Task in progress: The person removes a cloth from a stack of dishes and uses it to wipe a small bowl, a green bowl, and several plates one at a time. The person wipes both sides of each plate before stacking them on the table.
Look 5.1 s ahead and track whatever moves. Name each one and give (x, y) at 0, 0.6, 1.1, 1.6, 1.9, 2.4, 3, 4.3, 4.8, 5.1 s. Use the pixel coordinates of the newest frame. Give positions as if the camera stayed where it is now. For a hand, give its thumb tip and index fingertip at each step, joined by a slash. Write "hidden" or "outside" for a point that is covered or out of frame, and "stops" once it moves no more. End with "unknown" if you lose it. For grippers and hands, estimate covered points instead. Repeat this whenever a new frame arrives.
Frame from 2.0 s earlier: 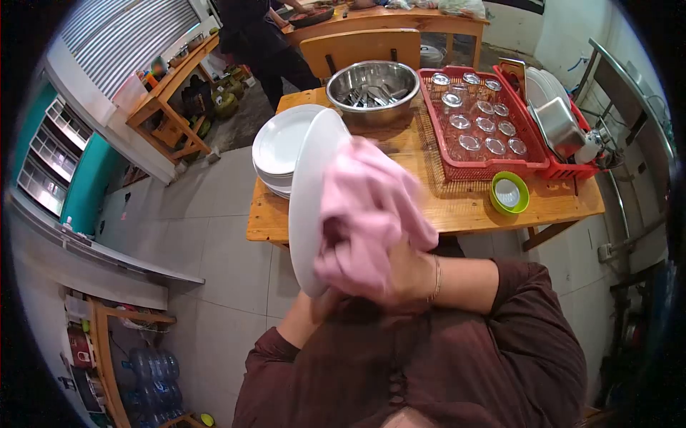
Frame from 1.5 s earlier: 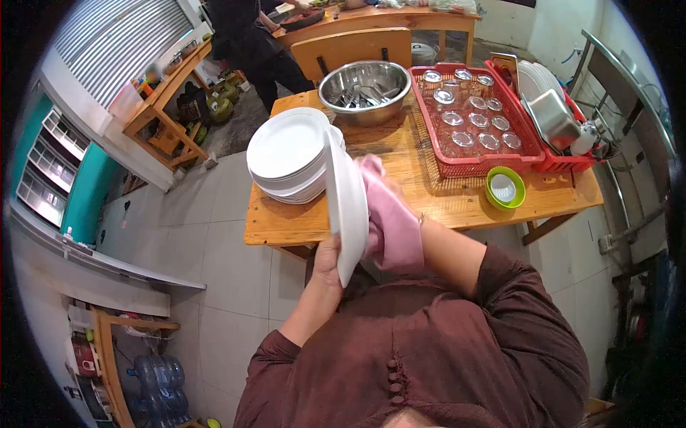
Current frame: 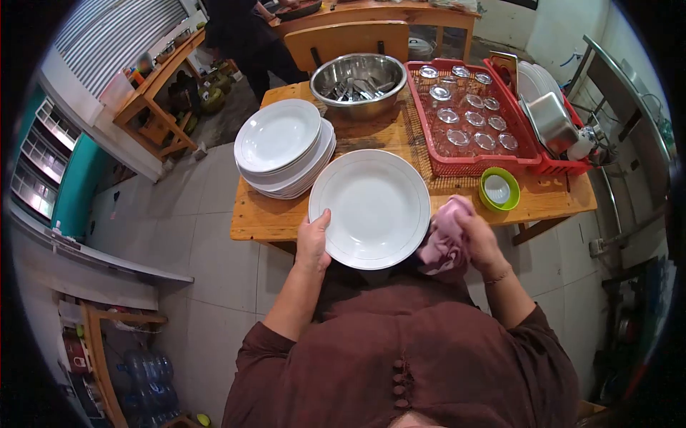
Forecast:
pink cloth: (447, 238) (377, 229) (368, 226) (367, 215) (379, 283) (412, 237) (400, 221) (339, 188) (346, 240) (375, 204)
white plate: (370, 209) (352, 209) (367, 239) (369, 246) (374, 242) (373, 219) (368, 252) (348, 231) (327, 187) (351, 215)
left hand: (328, 209)/(329, 200) (302, 202)/(319, 199) (313, 208)/(337, 214) (327, 226)/(344, 226) (328, 224)/(345, 222) (307, 209)/(330, 205) (332, 232)/(341, 220) (304, 202)/(316, 194) (276, 198)/(289, 185) (312, 213)/(320, 199)
right hand: (460, 210)/(442, 207) (333, 274)/(329, 261) (367, 247)/(374, 227) (370, 226)/(374, 217) (381, 288)/(387, 283) (325, 251)/(339, 239) (335, 252)/(346, 232) (343, 199)/(341, 181) (343, 248)/(345, 240) (367, 171)/(374, 154)

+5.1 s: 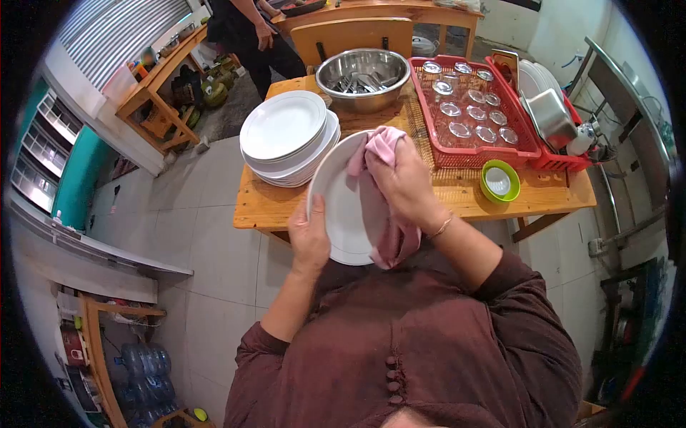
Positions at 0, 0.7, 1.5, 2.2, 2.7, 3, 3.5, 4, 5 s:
pink cloth: (381, 187) (372, 175) (370, 248) (340, 188) (366, 223) (354, 170) (385, 181) (319, 178) (407, 252)
white plate: (357, 198) (353, 210) (352, 198) (362, 211) (331, 189) (354, 191) (324, 198) (368, 236) (375, 202)
left hand: (319, 195)/(327, 182) (310, 198)/(319, 185) (301, 198)/(310, 186) (313, 199)/(321, 184) (277, 193)/(290, 180) (304, 196)/(313, 181) (270, 192)/(283, 183) (336, 223)/(340, 209) (338, 206)/(337, 195)
right hand: (374, 154)/(380, 140) (372, 195)/(371, 173) (362, 251)/(369, 242) (339, 200)/(332, 179) (370, 224)/(372, 216) (356, 176)/(358, 159) (389, 185)/(389, 174) (315, 188)/(325, 168) (417, 221)/(412, 216)

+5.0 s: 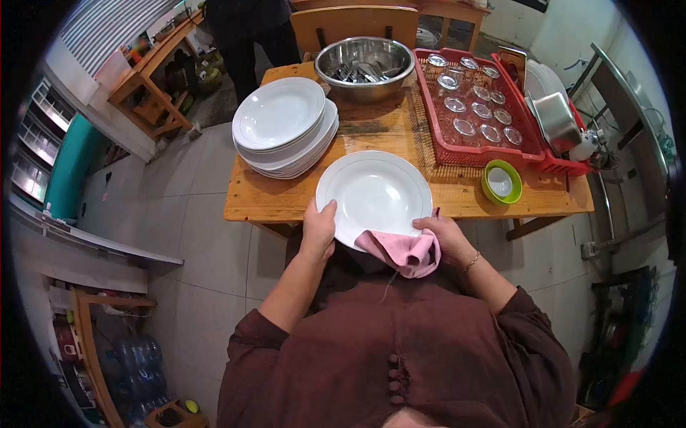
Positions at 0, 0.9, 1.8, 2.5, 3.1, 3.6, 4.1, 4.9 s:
pink cloth: (405, 251) (432, 220) (453, 224) (441, 165) (283, 181) (298, 189) (319, 162) (329, 190)
white plate: (374, 199) (372, 180) stops
white plate: (279, 112) (279, 112) (275, 117) (241, 135) (316, 180) (298, 207) (307, 207) (301, 207)
left hand: (334, 201)/(334, 189) (315, 166)/(310, 167) (248, 136)/(242, 141) (203, 151)/(210, 145) (254, 188)/(260, 173) (243, 201)/(251, 187) (260, 206)/(268, 196) (251, 203)/(257, 189)
right hand: (417, 220)/(411, 214) (450, 203)/(441, 208) (469, 196)/(448, 190) (526, 145)/(485, 126) (293, 212)/(283, 170) (328, 234)/(325, 203) (314, 162)/(324, 149) (318, 224)/(310, 205)

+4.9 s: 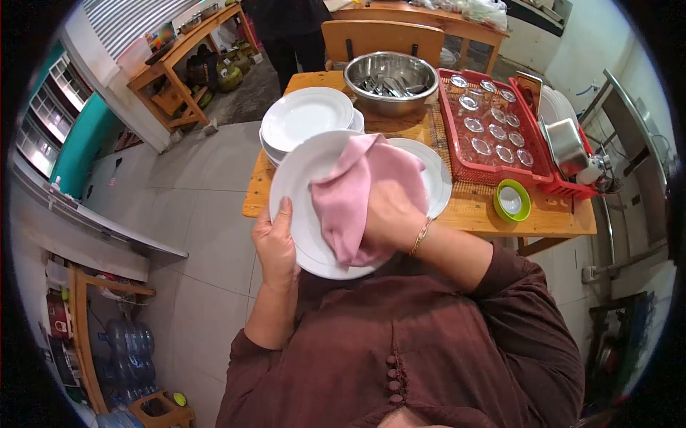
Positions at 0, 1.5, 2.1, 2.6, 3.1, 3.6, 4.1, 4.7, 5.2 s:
pink cloth: (359, 193) (324, 195) (357, 201) (391, 171) (373, 165) (367, 157) (384, 224) (400, 217) (421, 176)
white plate: (334, 205) (324, 227) (298, 219) (315, 175) (304, 185) (327, 207) (296, 170) (312, 149) (339, 168)
left hand: (285, 197)/(290, 185) (295, 220)/(295, 196) (257, 219)/(259, 202) (259, 209)/(260, 185) (257, 197)/(255, 174) (281, 212)/(284, 192) (245, 193)/(242, 180) (293, 195)/(305, 175) (320, 207)/(329, 182)
right hand: (346, 224)/(339, 206) (308, 206)/(297, 163) (351, 174)/(338, 150) (372, 163)/(366, 153) (364, 174)/(352, 155) (361, 175)/(344, 154) (377, 233)/(365, 203) (352, 251)/(341, 198) (374, 116)/(373, 99)

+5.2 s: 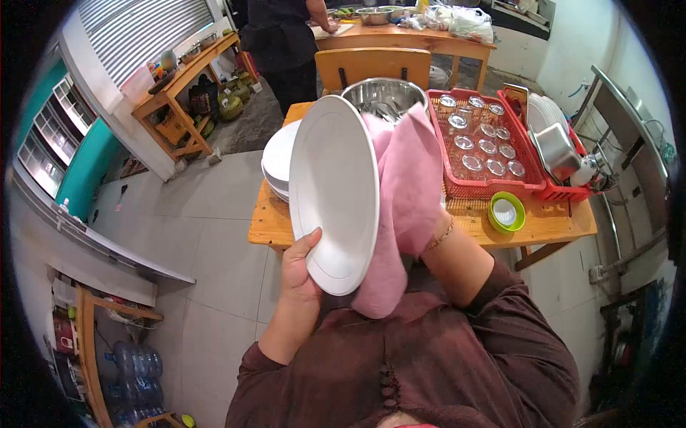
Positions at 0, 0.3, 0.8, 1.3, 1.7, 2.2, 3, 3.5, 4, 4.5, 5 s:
pink cloth: (405, 198) (419, 250) (423, 233) (464, 223) (466, 228) (452, 226) (438, 221) (356, 233) (365, 203) (363, 203) (320, 227)
white plate: (333, 195) (340, 190) (352, 207) (391, 202) (394, 211) (383, 210) (358, 241) (367, 219) (324, 203) (281, 186) (318, 185)
left hand: (317, 231)/(326, 208) (311, 225)/(305, 200) (302, 233)/(295, 210) (148, 418)/(134, 383) unknown
right hand: (358, 147)/(359, 131) (405, 188)/(378, 179) (413, 220)/(409, 213) (461, 213)/(464, 205) (463, 217)/(466, 206) (448, 216)/(449, 205) (439, 178)/(431, 179) (327, 285)/(320, 258) (343, 223)/(341, 192) (426, 167)/(380, 181) (295, 273)/(300, 256)

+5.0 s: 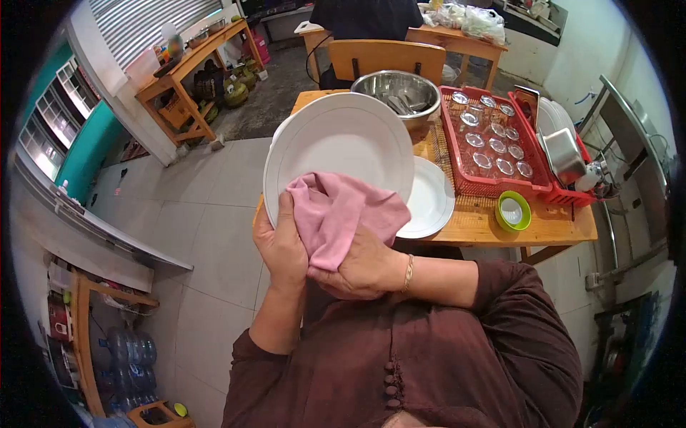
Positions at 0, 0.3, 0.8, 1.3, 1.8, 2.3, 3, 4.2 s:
pink cloth: (338, 214) (341, 175) (428, 211) (581, 225) (359, 230) (354, 217) (178, 257) (321, 211)
white plate: (338, 171) (324, 189) (327, 210) (373, 214) (377, 230) (379, 214) (373, 219) (338, 212)
left hand: (282, 195)/(287, 181) (276, 211)/(278, 194) (273, 212)/(279, 199) (320, 208)/(328, 194) (324, 223)/(329, 205) (307, 214)/(311, 190) (133, 230)/(125, 194) (352, 205)/(338, 165)
right hand: (310, 260)/(315, 243) (312, 206)/(320, 193) (457, 219)/(414, 204) (410, 326)/(390, 234) (359, 175)/(364, 149) (423, 219)/(408, 191) (423, 225)/(412, 203) (390, 241)/(363, 188)

